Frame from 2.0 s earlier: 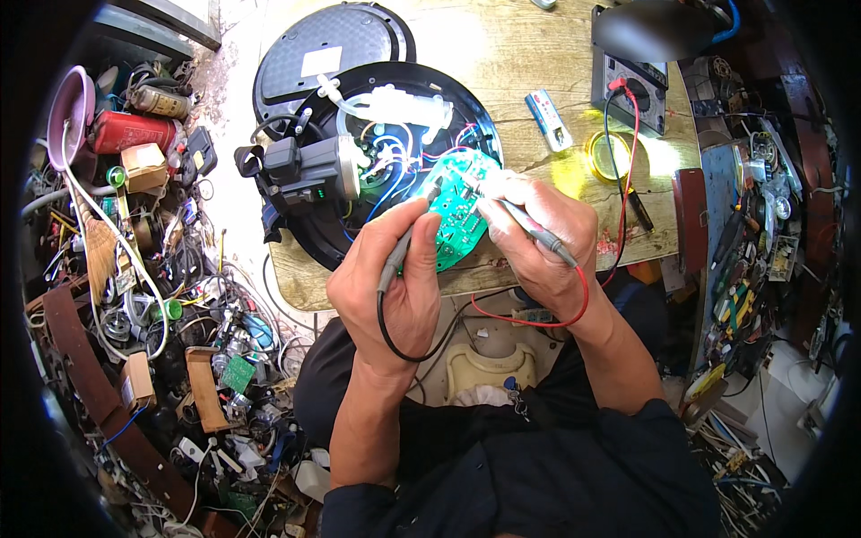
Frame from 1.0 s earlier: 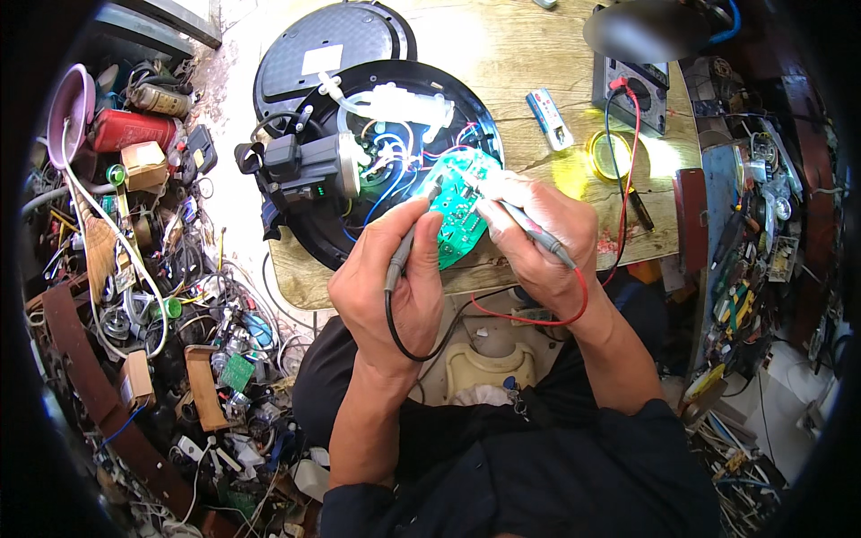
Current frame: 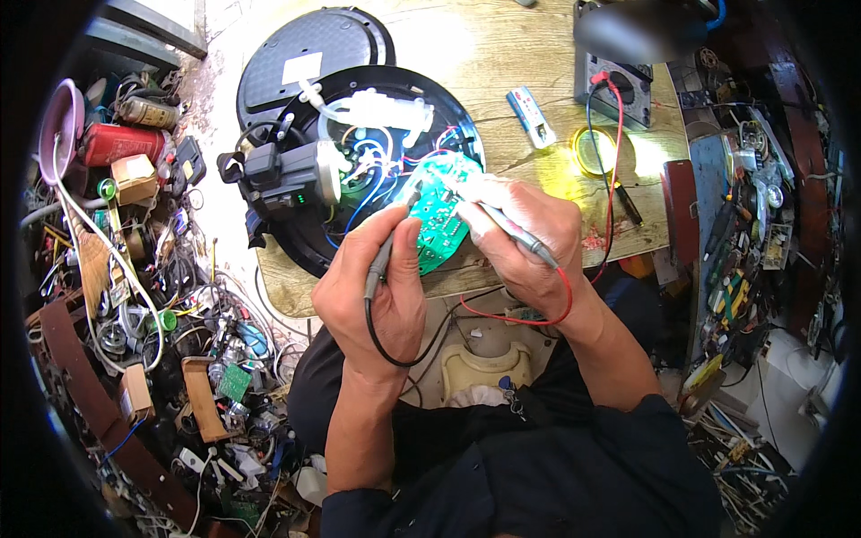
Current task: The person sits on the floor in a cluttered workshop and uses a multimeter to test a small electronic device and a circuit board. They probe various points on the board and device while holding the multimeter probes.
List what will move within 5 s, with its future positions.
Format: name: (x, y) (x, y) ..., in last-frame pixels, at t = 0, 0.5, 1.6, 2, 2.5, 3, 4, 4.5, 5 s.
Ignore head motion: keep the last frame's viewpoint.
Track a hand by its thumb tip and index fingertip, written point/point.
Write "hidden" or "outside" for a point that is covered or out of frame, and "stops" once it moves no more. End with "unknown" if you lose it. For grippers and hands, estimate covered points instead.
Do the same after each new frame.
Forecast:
gray multimeter probe with black lead: (387, 249) (388, 248) (394, 255) (387, 253) (469, 236) (497, 229) (630, 159) (527, 226) (516, 223)
gray multimeter probe with red lead: (509, 227) (508, 226) (507, 230) (505, 229) (504, 289) (524, 302) (434, 268) (376, 261) (378, 262)
left hand: (413, 225)/(396, 213) (413, 226)/(398, 212) (419, 229)/(403, 217) (416, 231)/(398, 214) (505, 291)/(486, 223) (528, 308)/(552, 254) (441, 217)/(427, 206) (410, 219)/(398, 201) (405, 223)/(396, 204)
right hand: (476, 212)/(474, 191) (476, 212)/(472, 191) (476, 212)/(474, 191) (474, 213)/(471, 193) (471, 276)/(507, 257) (487, 273)/(478, 243) (664, 167)/(631, 150) (490, 215)/(490, 196) (481, 212)/(482, 197)

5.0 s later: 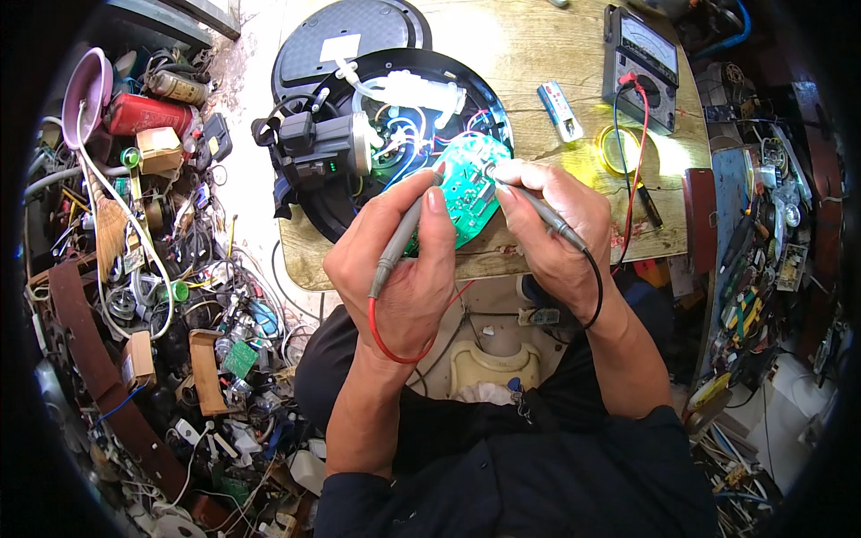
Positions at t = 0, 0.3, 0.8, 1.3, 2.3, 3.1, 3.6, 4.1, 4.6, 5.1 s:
gray multimeter probe with red lead: (404, 233) (405, 230) (406, 229) (423, 224) (433, 224) (436, 226) (426, 231) (432, 230) stops
left hand: (433, 196)/(426, 178) (433, 197)/(426, 179) (435, 197)/(427, 180) (451, 196)/(445, 174) stops

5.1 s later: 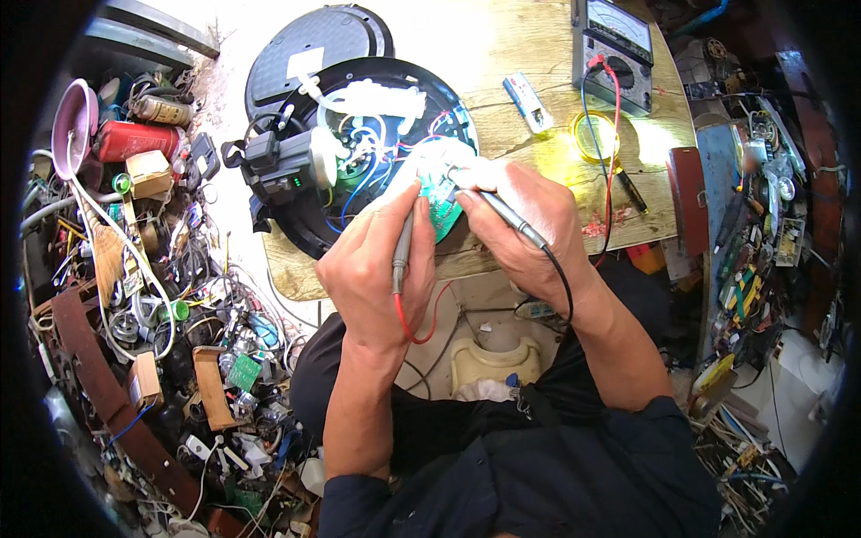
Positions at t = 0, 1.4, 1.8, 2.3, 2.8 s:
gray multimeter probe with black lead: (500, 208) (496, 227) (544, 177) (513, 189) (551, 161)
gray multimeter probe with red lead: (405, 235) (398, 257) (391, 253) (426, 253) (483, 242)
left hand: (419, 204)/(414, 182) (406, 220)/(403, 194) (401, 224)/(404, 201) (445, 236)/(446, 212) (481, 266)/(508, 240)
right hand: (471, 199)/(479, 188) (469, 215)/(474, 193) (509, 165)/(516, 138) (483, 191)/(487, 156) (520, 175)/(526, 140)

